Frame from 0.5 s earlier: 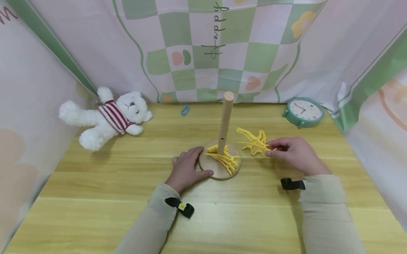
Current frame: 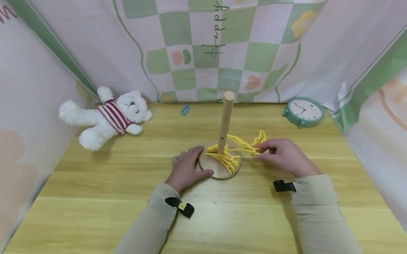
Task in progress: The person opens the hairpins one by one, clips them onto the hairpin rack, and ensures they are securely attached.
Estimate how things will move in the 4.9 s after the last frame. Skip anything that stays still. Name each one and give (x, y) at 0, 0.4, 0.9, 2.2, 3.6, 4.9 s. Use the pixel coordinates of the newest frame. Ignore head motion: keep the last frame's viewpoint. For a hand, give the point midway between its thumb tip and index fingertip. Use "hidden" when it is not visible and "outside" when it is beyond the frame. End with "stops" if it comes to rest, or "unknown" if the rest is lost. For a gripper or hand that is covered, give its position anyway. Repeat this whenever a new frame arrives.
yellow hairpin: (244, 146) (237, 147) (229, 148) (224, 151) stops
right hand: (265, 154) (258, 156) (252, 157) (244, 157) (242, 157) (249, 150)

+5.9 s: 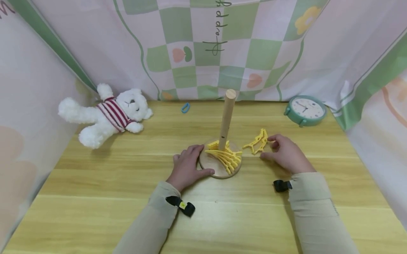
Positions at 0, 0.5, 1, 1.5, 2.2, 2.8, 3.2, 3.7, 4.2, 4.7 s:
yellow hairpin: (263, 142) (267, 139) (273, 140) (278, 138) (262, 137) (245, 147) (237, 148) (231, 148) (228, 147) (227, 148)
right hand: (272, 146) (282, 146) (287, 152) (294, 147) (284, 152) (269, 159) (261, 160) (256, 160) (252, 159) (251, 156)

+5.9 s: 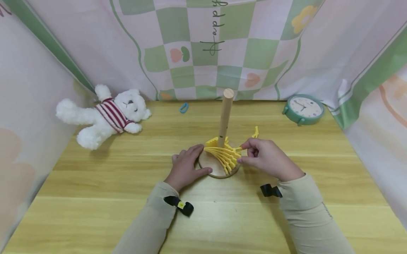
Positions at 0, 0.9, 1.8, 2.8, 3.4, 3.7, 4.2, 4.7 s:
yellow hairpin: (255, 134) (254, 137) (256, 138) (260, 138) (253, 132) (250, 130) (250, 135) (239, 144)
right hand: (248, 155) (252, 149) (265, 152) (274, 148) (272, 136) (271, 136) (270, 145) (259, 151)

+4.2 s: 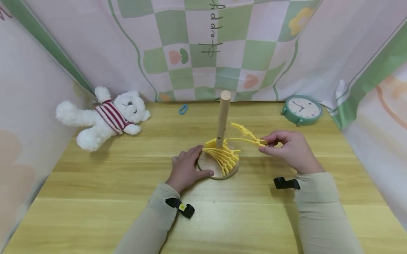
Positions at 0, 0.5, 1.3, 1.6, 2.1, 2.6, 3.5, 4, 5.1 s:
yellow hairpin: (247, 135) (236, 144) (227, 145) stops
right hand: (269, 146) (257, 152) (247, 153) stops

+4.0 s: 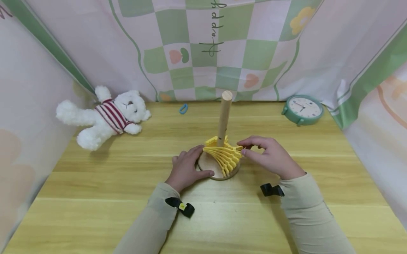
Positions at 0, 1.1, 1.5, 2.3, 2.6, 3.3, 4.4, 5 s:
right hand: (247, 148) (246, 151) (246, 151) (245, 152) (243, 153) (241, 152) (238, 161) (236, 160)

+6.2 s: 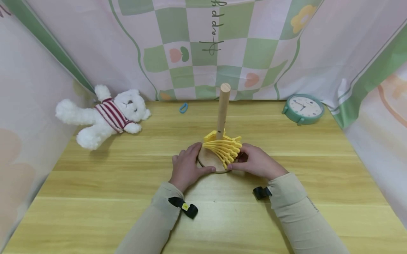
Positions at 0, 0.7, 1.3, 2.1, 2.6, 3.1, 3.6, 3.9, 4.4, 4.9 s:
right hand: (236, 160) (237, 157) (238, 154) (242, 154) (244, 152) (244, 152) (243, 155) (243, 155) (243, 155) (246, 151)

